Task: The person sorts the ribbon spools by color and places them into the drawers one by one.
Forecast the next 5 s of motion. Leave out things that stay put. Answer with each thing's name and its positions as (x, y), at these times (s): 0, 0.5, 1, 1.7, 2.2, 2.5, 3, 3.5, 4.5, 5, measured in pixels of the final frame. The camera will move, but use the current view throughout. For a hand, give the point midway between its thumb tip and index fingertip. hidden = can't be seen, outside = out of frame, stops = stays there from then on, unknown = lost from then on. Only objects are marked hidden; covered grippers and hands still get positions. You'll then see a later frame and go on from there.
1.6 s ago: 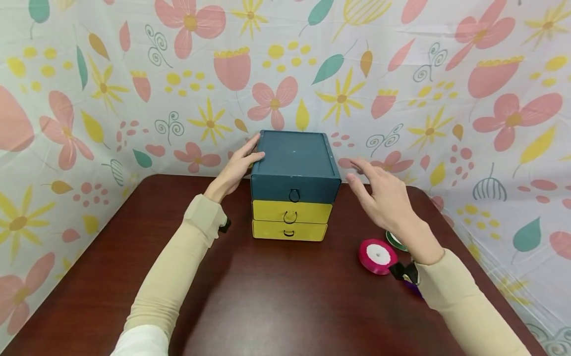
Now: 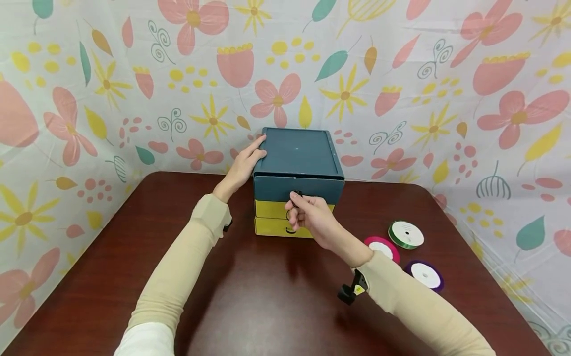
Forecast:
teal drawer: (299, 190) (300, 195) (300, 201) (301, 211) (301, 219) stops
pink ribbon spool: (382, 249) (382, 249) (382, 249) (382, 249) (382, 249) (382, 249) (382, 249) (382, 249) (373, 246) (375, 220)
right hand: (298, 202) (297, 211) (299, 223) (299, 245) (299, 261) (299, 275) (367, 243) (377, 227) (373, 240) (375, 213)

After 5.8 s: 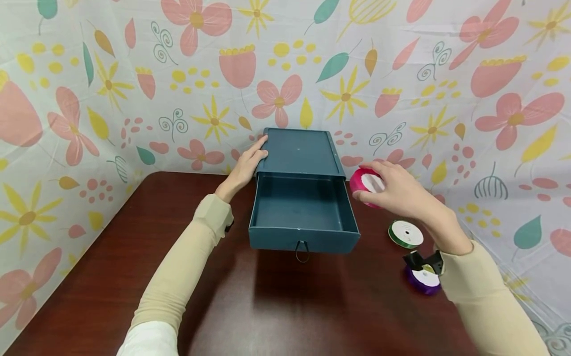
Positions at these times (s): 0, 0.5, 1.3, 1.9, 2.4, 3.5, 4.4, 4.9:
teal drawer: (303, 219) (303, 219) (303, 219) (303, 219) (303, 219) (304, 219) (303, 212) (302, 206)
pink ribbon spool: (368, 186) (342, 183) (310, 199) (299, 205) (302, 199) stops
right hand: (366, 182) (339, 178) (307, 200) (301, 197) (317, 224) (305, 257) (306, 245) (305, 233)

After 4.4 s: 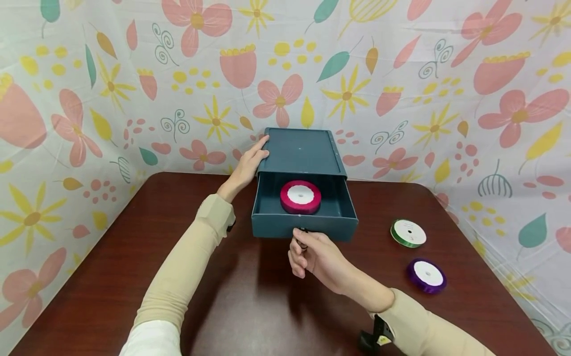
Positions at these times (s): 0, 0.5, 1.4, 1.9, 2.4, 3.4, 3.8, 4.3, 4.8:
teal drawer: (304, 212) (303, 205) (303, 195) (302, 191) (302, 187) stops
right hand: (306, 245) (305, 232) (305, 211) (305, 205) (305, 198) (296, 228) (294, 215) (296, 218) (297, 225)

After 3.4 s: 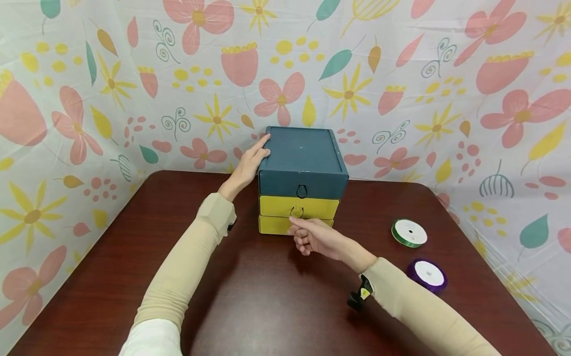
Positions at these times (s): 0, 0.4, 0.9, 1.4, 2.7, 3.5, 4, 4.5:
yellow drawer: (298, 208) (298, 208) (298, 210) (299, 214) (301, 225) (301, 232) (301, 235) (301, 238)
right hand: (298, 227) (295, 214) (298, 218) (298, 224) (299, 248) (298, 262) (298, 269) (294, 275)

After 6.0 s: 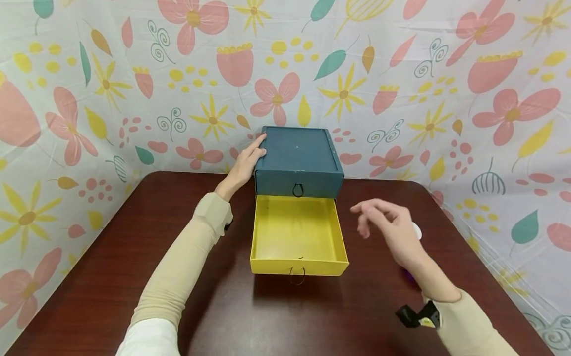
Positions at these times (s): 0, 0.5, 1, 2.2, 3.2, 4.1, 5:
green ribbon spool: (413, 231) (413, 231) (413, 231) (380, 225) (351, 213) (310, 222) (295, 225)
right hand: (368, 210) (395, 196) (396, 223) (381, 222) (352, 212) (311, 222) (296, 223)

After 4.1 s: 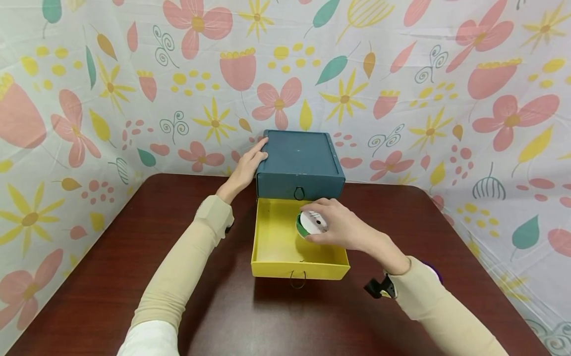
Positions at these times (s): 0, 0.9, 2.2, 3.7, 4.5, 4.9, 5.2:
yellow drawer: (299, 242) (299, 242) (299, 242) (299, 238) (299, 227) (297, 223) (297, 220)
green ribbon spool: (312, 224) (297, 227) (301, 221) stops
right hand: (312, 225) (297, 226) (293, 300) (297, 274) (297, 251) (296, 240) (296, 233)

